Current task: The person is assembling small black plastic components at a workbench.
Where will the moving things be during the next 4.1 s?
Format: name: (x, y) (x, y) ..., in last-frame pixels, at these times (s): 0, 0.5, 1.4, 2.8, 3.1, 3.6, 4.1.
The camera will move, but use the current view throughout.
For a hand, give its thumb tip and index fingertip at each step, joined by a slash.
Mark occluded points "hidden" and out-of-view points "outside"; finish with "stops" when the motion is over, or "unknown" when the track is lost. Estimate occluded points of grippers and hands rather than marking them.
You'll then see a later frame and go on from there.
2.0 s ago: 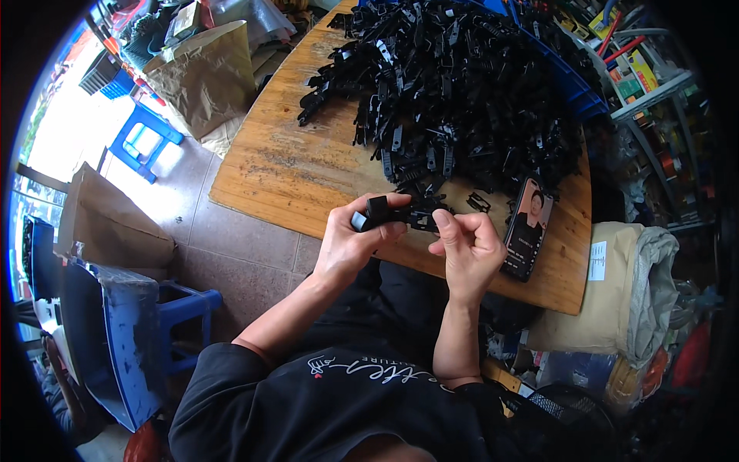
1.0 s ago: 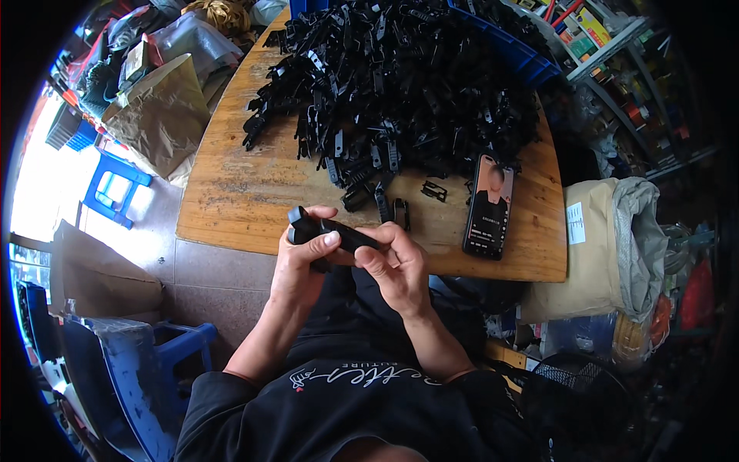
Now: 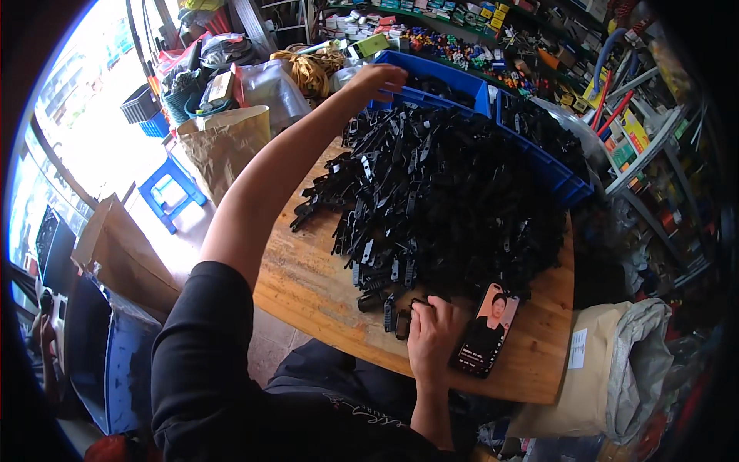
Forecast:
small black plastic insert: (418, 304) (421, 307) (348, 358) (391, 334) hidden hidden hidden
black plastic clip body: (303, 217) (307, 213) (351, 344) (379, 330) (375, 329) (351, 307) (377, 329)
left hand: (402, 70)/(406, 71) (307, 222)/(304, 208) (354, 342)/(369, 312) (365, 321)/(373, 314) (369, 330)/(374, 318) (343, 308)/(348, 293) (372, 334)/(378, 313)
right hand: (419, 312)/(419, 307) (422, 310)/(427, 303) (363, 367)/(360, 358) (411, 334)/(415, 326) (393, 335)/(403, 323) (434, 304)/(438, 298) (402, 335)/(420, 325)

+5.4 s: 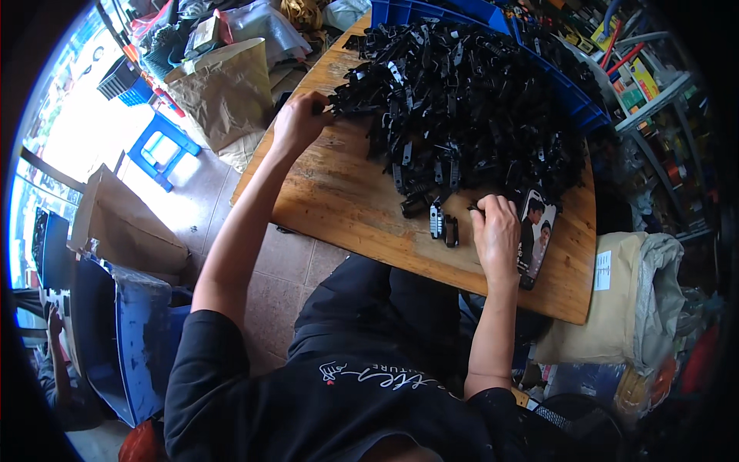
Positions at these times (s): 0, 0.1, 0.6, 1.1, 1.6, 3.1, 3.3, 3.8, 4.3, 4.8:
black plastic clip body: hidden hidden (362, 209) (367, 219) (383, 221) (347, 208) (351, 213) (388, 240) (368, 244) hidden
black plastic clip body: (323, 107) (328, 109) (388, 201) (399, 212) (417, 215) (379, 198) (384, 203) (425, 231) (398, 238) hidden
black plastic clip cover: (436, 221) (436, 221) (436, 221) (436, 221) hidden (451, 220) (465, 218) (437, 245) (403, 241) hidden
left hand: (327, 110)/(325, 101) (324, 119)/(324, 106) (388, 205)/(392, 189) (396, 217)/(401, 200) (418, 221)/(418, 204) (379, 210)/(381, 188) (381, 219)/(384, 191) (411, 251)/(425, 219) (387, 228)/(396, 219) (346, 132)/(345, 117)
right hand: (481, 211)/(486, 203) (475, 213)/(481, 201) (466, 236)/(469, 231) (464, 238)/(475, 225) (446, 246)/(458, 230) (452, 235)/(461, 224) (465, 234)/(470, 232) (457, 255)/(453, 252) (403, 265)/(407, 252) (412, 267)/(418, 251)

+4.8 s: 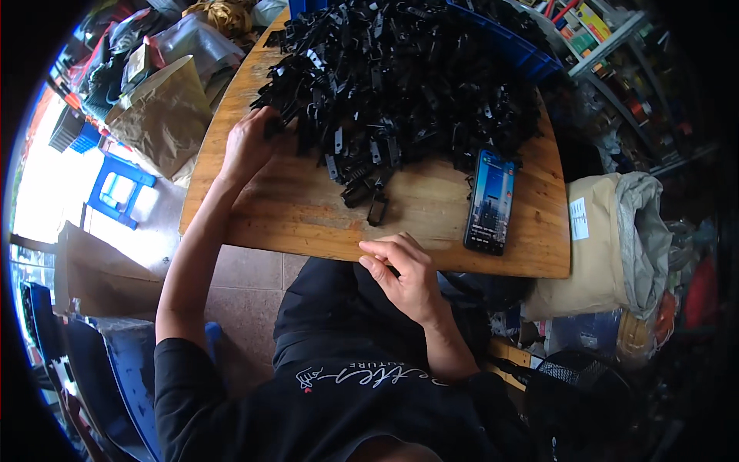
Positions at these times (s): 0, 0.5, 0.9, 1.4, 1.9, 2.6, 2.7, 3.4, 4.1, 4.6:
black plastic clip cover: (378, 209) (378, 209) (378, 209) (378, 209) (378, 209) (384, 220) (384, 220) (390, 231) (385, 233) (367, 239)
black plastic clip body: (275, 126) (264, 172) (300, 200) (315, 198) (342, 203) (351, 217) (352, 218) (350, 201) (368, 218) (359, 236)
small black plastic insert: hidden hidden (536, 196) (536, 199) (446, 192) (382, 210) (382, 211) hidden hidden hidden
left hand: (278, 133)/(275, 118) (243, 172)/(247, 159) (269, 193)/(280, 186) (285, 201)/(291, 191) (324, 213)/(323, 192) (359, 224)/(355, 208) (359, 224)/(354, 209) (334, 215)/(330, 191) (357, 234)/(357, 212) (354, 240)/(343, 212)
right hand: (367, 259)/(369, 242) (528, 176)/(528, 167) (540, 201)/(543, 192) (539, 208)/(543, 199) (459, 206)/(465, 196) (388, 209)/(396, 199) (387, 210)/(395, 198) (397, 241)/(398, 233) (391, 244)/(393, 234) (374, 256)/(370, 237)

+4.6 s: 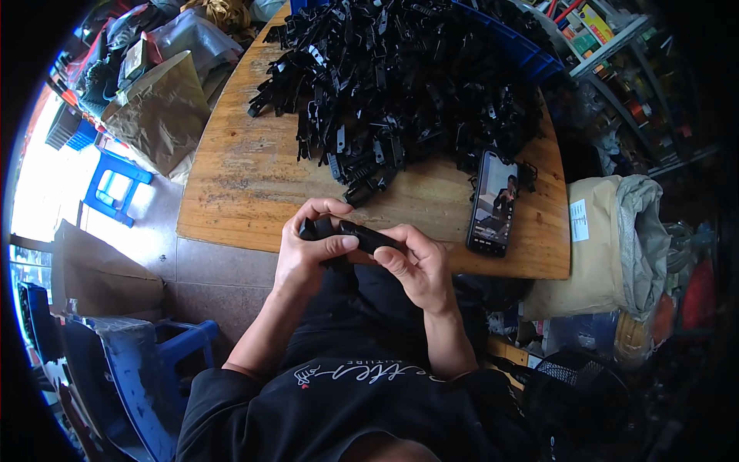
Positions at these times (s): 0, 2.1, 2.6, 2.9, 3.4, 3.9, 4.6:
black plastic clip body: hidden hidden hidden hidden (308, 125) (274, 156) (337, 189)
small black plastic insert: hidden hidden hidden hidden (532, 207) (444, 234) (393, 204)

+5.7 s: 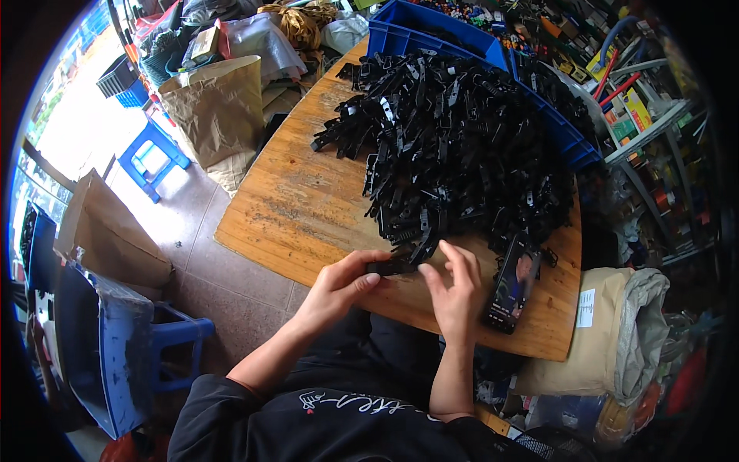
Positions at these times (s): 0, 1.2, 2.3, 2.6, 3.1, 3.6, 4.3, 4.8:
black plastic clip body: (390, 267) (387, 253) (399, 299) (362, 257) (357, 279) (351, 271) (359, 270) (361, 281)
black plastic clip body: hidden hidden hidden hidden (393, 310) (392, 289) (407, 266) (391, 283)
small black plastic insert: hidden hidden hidden hidden (548, 255) (553, 256) (495, 284) hidden
left hand: (380, 279)/(389, 257) (373, 268)/(382, 241) (387, 297)/(396, 274) (348, 239)/(366, 238) (390, 299)/(394, 286) (378, 279)/(382, 271) (393, 276)/(397, 256) (394, 290)/(398, 266)
right hand: (427, 266)/(448, 238) (431, 270)/(441, 268) (416, 310)/(413, 298) (435, 276)/(463, 261) (487, 292)/(485, 281) (557, 256)/(555, 256) (512, 281)/(511, 279) (423, 276)/(444, 257)

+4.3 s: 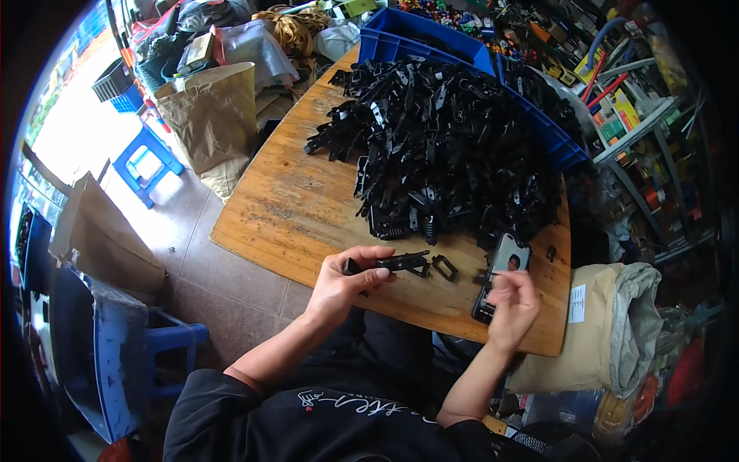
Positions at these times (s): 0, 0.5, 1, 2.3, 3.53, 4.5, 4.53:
black plastic clip body: (352, 268) (354, 279) (357, 274) (309, 249) (357, 257) (333, 254) (332, 252)
black plastic clip body: (398, 263) (384, 280) (401, 267) hidden hidden hidden hidden
black plastic clip cover: (417, 267) (417, 267) (414, 300) hidden hidden hidden hidden
black plastic clip cover: (445, 268) (445, 268) (445, 268) (445, 268) (445, 268) (416, 267) (416, 267)
small black plastic insert: (551, 253) (551, 253) (551, 253) (551, 253) (474, 266) hidden hidden
black plastic clip body: hidden hidden hidden (368, 202) (395, 251) (373, 248) (372, 245)
left hand: (385, 273)/(389, 254) (386, 286)/(390, 264) (384, 287)/(394, 256) (328, 243)/(327, 228) (378, 265)/(386, 240) (368, 261)/(367, 240) (364, 259)/(365, 236)
right hand: (502, 275)/(500, 274) (414, 272)/(435, 253) (426, 305)/(426, 291) (385, 192)/(385, 187) (487, 275)/(488, 259) (414, 270)/(428, 249) (413, 271)/(425, 251)

